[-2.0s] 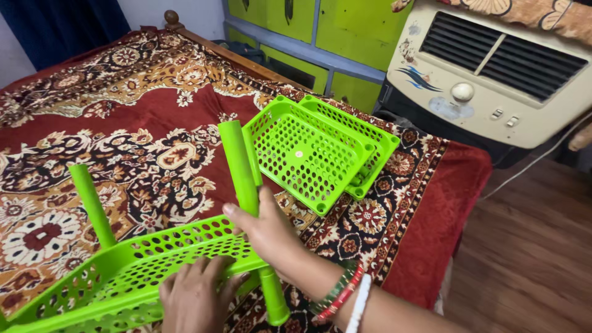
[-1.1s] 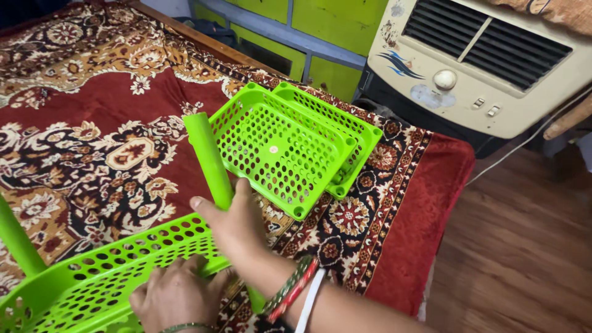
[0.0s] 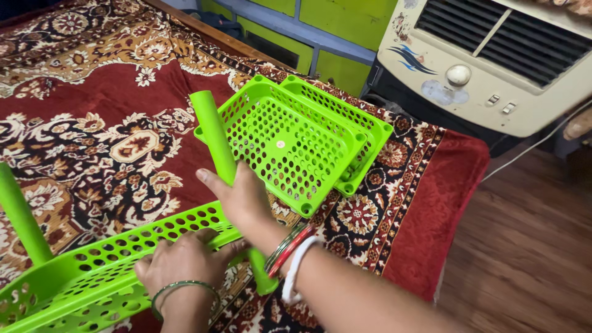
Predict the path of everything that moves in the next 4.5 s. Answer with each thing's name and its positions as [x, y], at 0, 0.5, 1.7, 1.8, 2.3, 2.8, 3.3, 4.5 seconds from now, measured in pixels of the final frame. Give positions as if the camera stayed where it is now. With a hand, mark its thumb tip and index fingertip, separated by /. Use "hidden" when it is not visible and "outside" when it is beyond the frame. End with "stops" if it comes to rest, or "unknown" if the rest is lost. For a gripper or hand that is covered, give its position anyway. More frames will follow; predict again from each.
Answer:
green perforated basket with legs: [116, 273] [112, 269] [103, 286] [103, 287] [97, 284] [98, 281] [98, 276] [101, 275]
left hand: [246, 249]/[212, 242] [242, 247]/[210, 237] [253, 243]/[214, 235] [254, 246]/[215, 237] [242, 244]/[212, 236] [252, 243]/[216, 237] [246, 239]/[212, 227] [258, 240]/[219, 236]
right hand: [196, 174]/[223, 179] [199, 175]/[243, 159] [201, 170]/[217, 183] [206, 171]/[225, 186] [204, 175]/[237, 171] [207, 170]/[224, 184] [202, 165]/[232, 157] [213, 175]/[229, 182]

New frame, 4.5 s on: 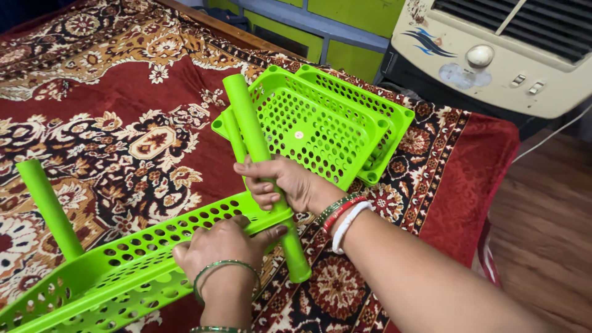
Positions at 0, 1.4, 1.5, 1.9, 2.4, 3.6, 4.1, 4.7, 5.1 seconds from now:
right hand: [238, 167]/[253, 174] [225, 165]/[244, 167] [230, 168]/[244, 177] [232, 166]/[249, 159] [230, 140]/[252, 163] [228, 153]/[248, 155] [235, 154]/[245, 170] [230, 160]/[259, 160] [243, 150]/[252, 175]

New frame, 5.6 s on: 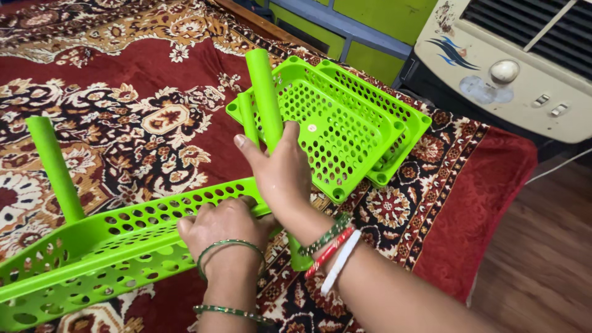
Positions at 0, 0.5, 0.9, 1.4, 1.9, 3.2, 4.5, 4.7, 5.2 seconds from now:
right hand: [241, 141]/[279, 138] [262, 129]/[274, 154] [240, 149]/[279, 141] [261, 131]/[275, 155] [245, 133]/[274, 133] [263, 118]/[268, 143] [246, 125]/[268, 127] [237, 130]/[268, 134] [261, 113]/[261, 142]

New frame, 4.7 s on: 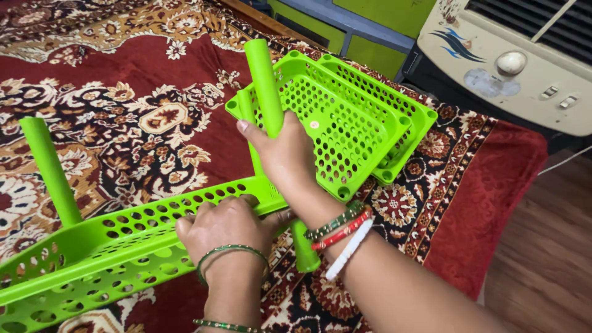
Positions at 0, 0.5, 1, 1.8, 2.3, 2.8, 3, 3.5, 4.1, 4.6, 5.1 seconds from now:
green perforated basket with legs: [137, 248] [140, 247] [139, 243] [144, 243] [147, 246] [142, 246] [145, 246] [146, 249] [146, 247] [164, 231] [185, 218]
left hand: [293, 220]/[251, 219] [298, 221]/[253, 214] [285, 218]/[246, 217] [281, 218]/[250, 220] [296, 222]/[253, 218] [295, 226]/[253, 224] [297, 229]/[254, 229] [287, 235]/[252, 230] [291, 231]/[247, 230] [262, 182]/[252, 161] [304, 115]/[291, 133]
right hand: [240, 127]/[273, 130] [266, 109]/[267, 139] [236, 131]/[264, 136] [242, 135]/[278, 126] [291, 102]/[268, 147] [253, 89]/[266, 122] [291, 82]/[268, 133] [284, 117]/[273, 141] [287, 113]/[262, 155] [254, 214]/[270, 188] [267, 211]/[276, 174]

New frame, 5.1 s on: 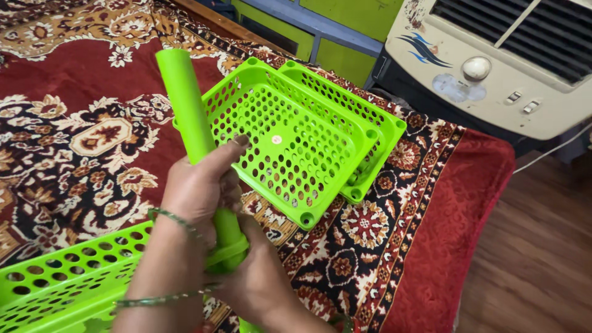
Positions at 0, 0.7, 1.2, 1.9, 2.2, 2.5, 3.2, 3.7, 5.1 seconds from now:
green plastic tube: [201, 146] [196, 143] [192, 147] [192, 144] [191, 145] [192, 144] [193, 139] [196, 135] [197, 133]
green perforated basket with legs: [74, 291] [60, 300] [61, 300] [57, 295] [57, 298] [57, 304] [55, 301] [55, 301] [48, 304]
left hand: [243, 141]/[230, 161] [236, 146]/[240, 152] [234, 150]/[232, 165] [207, 167]/[204, 165] [214, 172]/[201, 168] [213, 211]/[224, 197] [221, 212]/[228, 198] [233, 201]/[193, 202] [227, 203]/[213, 194]
right hand: [191, 268]/[212, 213] [186, 276]/[205, 215] [182, 285]/[202, 217] [173, 289]/[201, 225] [177, 289]/[204, 221] [177, 285]/[206, 208] [175, 278]/[196, 218] [185, 268]/[201, 215] [180, 268]/[201, 213]

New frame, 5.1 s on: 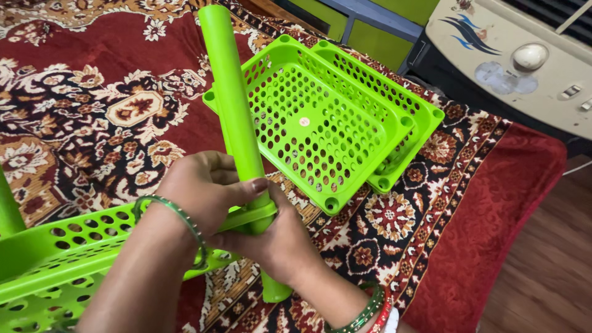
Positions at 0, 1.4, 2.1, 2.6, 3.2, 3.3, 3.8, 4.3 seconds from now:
green plastic tube: [237, 108] [237, 107] [241, 105] [242, 102] [243, 103] [243, 101] stops
left hand: [263, 181]/[248, 172] [268, 177]/[262, 162] [277, 181]/[233, 165] [277, 177]/[253, 170] [260, 178]/[268, 169] [262, 175]/[265, 170] [281, 175]/[231, 166] [269, 167]/[255, 163]
right hand: [216, 240]/[236, 189] [217, 238]/[234, 181] [225, 236]/[241, 186] [224, 235]/[241, 182] [220, 237]/[238, 183] [223, 229]/[236, 175] [223, 228]/[240, 178] [220, 229]/[237, 173]

